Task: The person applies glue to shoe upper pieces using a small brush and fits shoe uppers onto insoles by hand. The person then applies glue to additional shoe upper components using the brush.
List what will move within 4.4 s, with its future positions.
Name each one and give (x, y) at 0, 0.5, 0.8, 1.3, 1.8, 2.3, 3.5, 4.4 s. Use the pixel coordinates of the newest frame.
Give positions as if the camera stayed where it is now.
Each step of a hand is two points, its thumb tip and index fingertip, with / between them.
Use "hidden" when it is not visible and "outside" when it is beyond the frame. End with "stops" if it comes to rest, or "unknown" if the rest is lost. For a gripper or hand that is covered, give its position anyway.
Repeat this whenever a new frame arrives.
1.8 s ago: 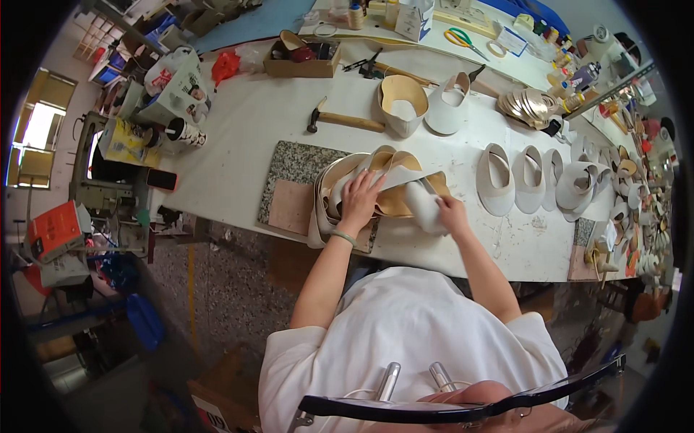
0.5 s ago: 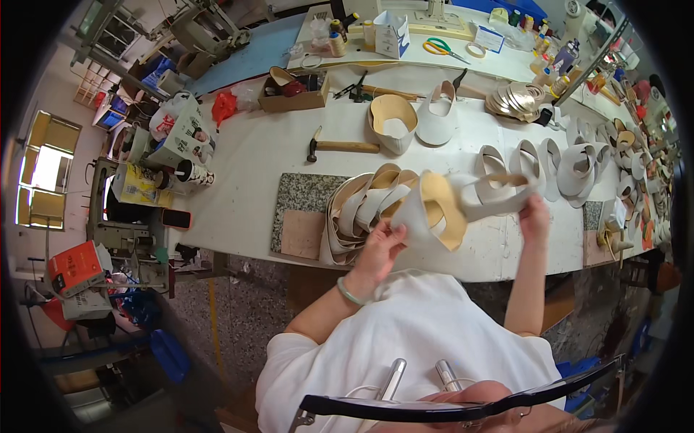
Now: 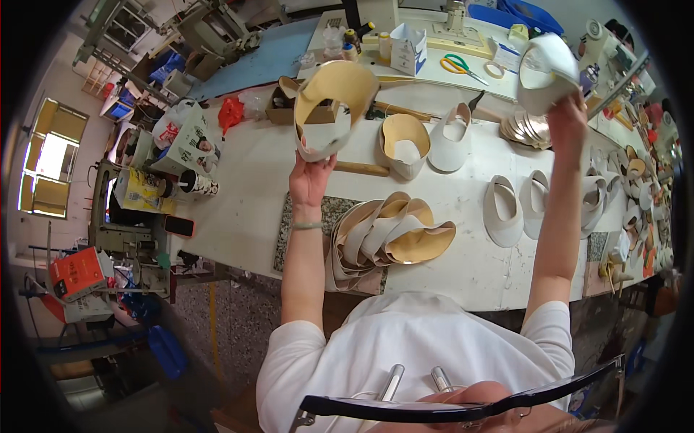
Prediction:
white shoe upper with tan lining: (547, 73) (433, 135) stops
white shoe upper with tan lining: (333, 108) (338, 153) stops
white shoe upper with tan lining: (418, 240) (418, 240) (408, 240) (420, 236) (451, 189) (373, 151) stops
white shoe upper with tan lining: hidden hidden hidden hidden (403, 240) (404, 237) (396, 160) (396, 160)
white shoe upper with tan lining: hidden hidden hidden hidden hidden hidden (398, 231) (403, 132)
white shoe upper with tan lining: (342, 254) (342, 254) hidden hidden hidden hidden hidden (355, 282)
left hand: (297, 156)/(303, 140) (328, 186)/(324, 183) (379, 256)/(366, 225) (365, 238)/(360, 219) (374, 252)/(356, 230) (365, 257)/(339, 231) (371, 270)/(350, 257) (356, 285)/(348, 271)
right hand: (568, 95)/(562, 78) (465, 146)/(459, 149) (394, 254)/(397, 248) (390, 240)/(393, 238) (468, 167)/(461, 161) (370, 255)/(381, 250) (369, 257)/(376, 252) (411, 215)/(412, 198)

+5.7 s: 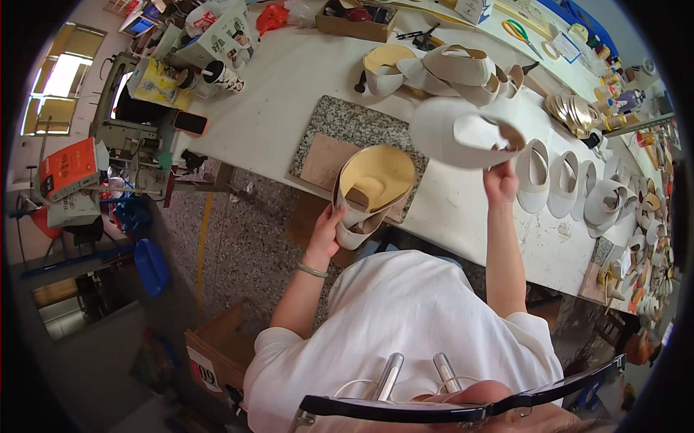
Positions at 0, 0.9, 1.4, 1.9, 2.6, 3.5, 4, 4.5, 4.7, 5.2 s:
small yellow glue brush: (605, 297) (605, 297) (605, 297) (605, 297) (605, 297) (605, 297) (507, 256) (508, 255) (491, 239) (444, 160)
glue pot with white top: (614, 274) (614, 274) (614, 274) (614, 274) (612, 263) (561, 256) (541, 241) stops
white shoe upper with tan lining: (464, 134) (488, 160) stops
white shoe upper with tan lining: (375, 182) (407, 191) (492, 175) (458, 171) stops
white shoe upper with tan lining: (358, 222) (380, 225) (352, 157) (369, 133) (326, 197) (432, 141) (365, 137) (413, 147) (429, 160) (404, 156)
left hand: (343, 208)/(346, 198) (368, 219)/(361, 201) (287, 171)/(296, 166) (358, 176)/(352, 160) (298, 207)/(296, 199) (377, 132)/(393, 118) (368, 151)/(365, 128) (416, 170)/(415, 151) (434, 189)/(437, 168) (403, 173)/(407, 154)
right hand: (508, 158)/(505, 147) (385, 237)/(393, 230) (549, 195)/(544, 182) (486, 210)/(479, 207) (613, 256)/(621, 270) (569, 247)/(579, 258) (513, 258)/(513, 273) (507, 272)/(509, 271) (495, 262)/(493, 257) (459, 188)/(461, 175)

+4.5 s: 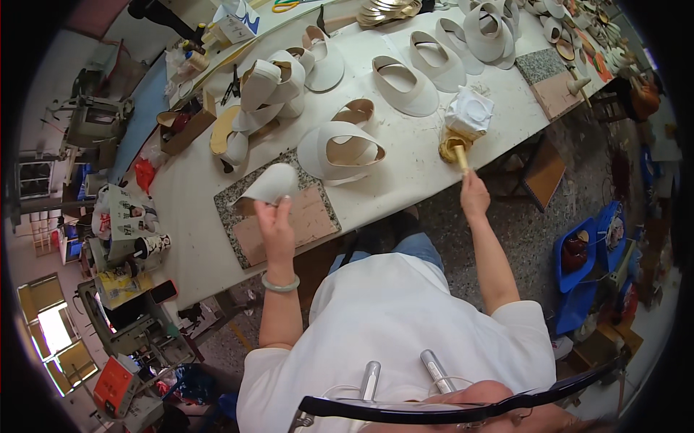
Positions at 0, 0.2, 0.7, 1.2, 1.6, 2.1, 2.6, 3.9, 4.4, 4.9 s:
small yellow glue brush: (462, 159) (431, 164) (315, 160) (304, 161) (311, 170) (274, 205) (302, 197) (297, 227) (322, 185) (354, 172)
white shoe upper with tan lining: (269, 186) (292, 179) (277, 195) (278, 207) (291, 208) (302, 229) (295, 236) (311, 237) (247, 256) (190, 243)
left hand: (285, 199)/(275, 185) (313, 195)/(303, 177) (279, 210)/(272, 193) (238, 214)/(239, 200) (247, 212)/(251, 198) (312, 241)/(295, 230) (293, 262)/(282, 253) (316, 260)/(300, 249) (246, 276)/(227, 269) (240, 175)/(218, 170)
right hand: (465, 176)/(469, 173) (441, 183)/(437, 181) (329, 175)/(321, 165) (319, 178)/(308, 168) (321, 190)/(315, 179) (287, 221)/(286, 211) (311, 199)/(309, 197) (297, 215)/(297, 216) (324, 185)/(323, 183) (356, 180)/(355, 173)

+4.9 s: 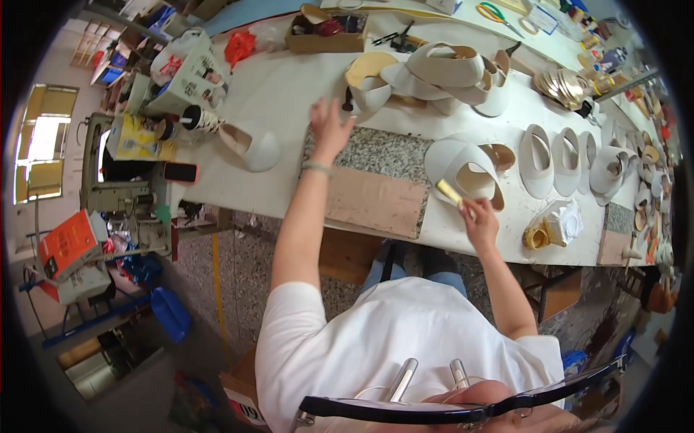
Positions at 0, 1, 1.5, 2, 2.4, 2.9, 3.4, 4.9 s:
small yellow glue brush: (450, 194) (426, 151) (405, 197) (390, 173) (405, 184) (388, 181) (358, 219) (490, 198)
white shoe upper with tan lining: (370, 80) (369, 175) (385, 191) (382, 196) (371, 211) (362, 217) (369, 220) (285, 138)
left hand: (352, 121)/(333, 100) (358, 176)/(363, 162) (348, 170)/(363, 160) (400, 225)/(398, 208) (368, 242)/(359, 221) (351, 246)/(346, 226) (363, 248)/(355, 227) (292, 174)/(280, 159)
right hand: (463, 209)/(466, 202) (440, 177)/(441, 165) (426, 211)/(423, 199) (390, 199)/(388, 191) (425, 193)/(421, 191) (408, 184)/(404, 179) (381, 204)/(377, 203) (483, 219)/(497, 197)

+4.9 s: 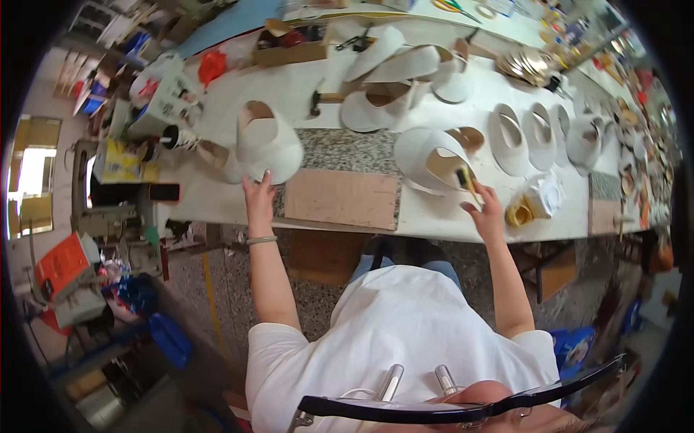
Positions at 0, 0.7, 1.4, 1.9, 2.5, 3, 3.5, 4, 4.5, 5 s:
small yellow glue brush: (468, 183) (528, 228) (493, 233) (434, 166) (411, 155) (416, 199) (379, 177) (414, 162) (381, 170) (388, 197)
white shoe upper with tan lining: (464, 140) (464, 140) (464, 140) (401, 176) (457, 176) stops
white shoe upper with tan lining: (433, 161) (402, 171) (350, 151) (324, 163) (370, 176) (365, 174) (387, 196) (374, 204) (383, 213) (377, 208)
left hand: (274, 176)/(263, 164) (411, 178)/(411, 171) (348, 157)/(345, 142) (286, 168)/(293, 150) (363, 189)/(372, 164) (345, 152)/(362, 145) (388, 226)/(381, 203) (358, 232)/(354, 212) (371, 233)/(367, 210) (362, 228)/(358, 206)
right hand: (464, 205)/(474, 181) (527, 244)/(527, 243) (498, 248)/(497, 247) (440, 183)/(441, 172) (432, 168)/(426, 155) (430, 208)/(426, 191) (391, 195)/(390, 191) (429, 181)/(424, 173) (405, 176)/(397, 171) (411, 199)/(405, 193)

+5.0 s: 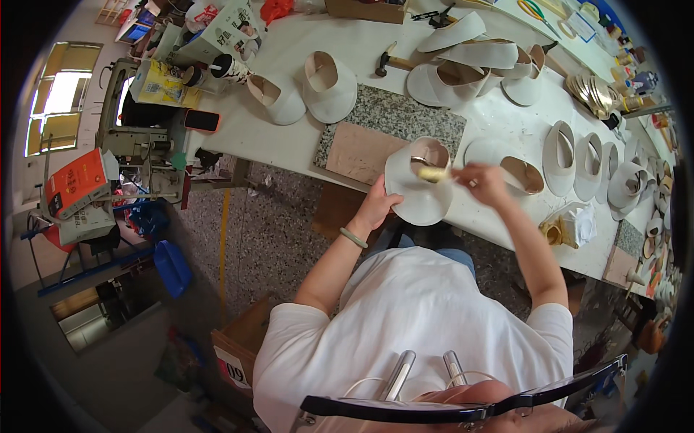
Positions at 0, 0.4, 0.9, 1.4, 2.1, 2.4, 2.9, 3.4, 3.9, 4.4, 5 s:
small yellow glue brush: (435, 174) (510, 174) (528, 197) (542, 240) (554, 194) (516, 203) (467, 156) (428, 181) (404, 176) (463, 81) (529, 52)
white shoe upper with tan lining: (483, 54) (483, 54) (483, 54) (483, 54) (483, 54) (483, 54) (483, 54) (483, 54) (483, 54) (483, 54) (507, 56)
white shoe upper with tan lining: (505, 170) (505, 170) (501, 202) (503, 205) (516, 186) (486, 167) (442, 158) (411, 175) (412, 183) (393, 168) (290, 91)
white shoe upper with tan lining: (419, 182) (366, 111) (344, 82) stops
left hand: (401, 198)/(402, 175) (362, 141)/(350, 113) (493, 239)/(498, 216) (503, 226)/(506, 204) (516, 206)/(522, 184) (493, 155)/(500, 144) (427, 137)/(447, 134) (395, 197)/(397, 178) (399, 203)/(399, 181) (378, 183)/(380, 159) (439, 144)/(426, 120)
right hand: (457, 183)/(452, 175) (506, 195)/(523, 166) (513, 213)/(510, 211) (544, 255)/(542, 255) (554, 215)/(556, 207) (524, 220)/(525, 206) (455, 184)/(453, 178) (449, 192)/(444, 185) (432, 171)/(423, 168) (470, 105)/(476, 86) (533, 71)/(537, 80)

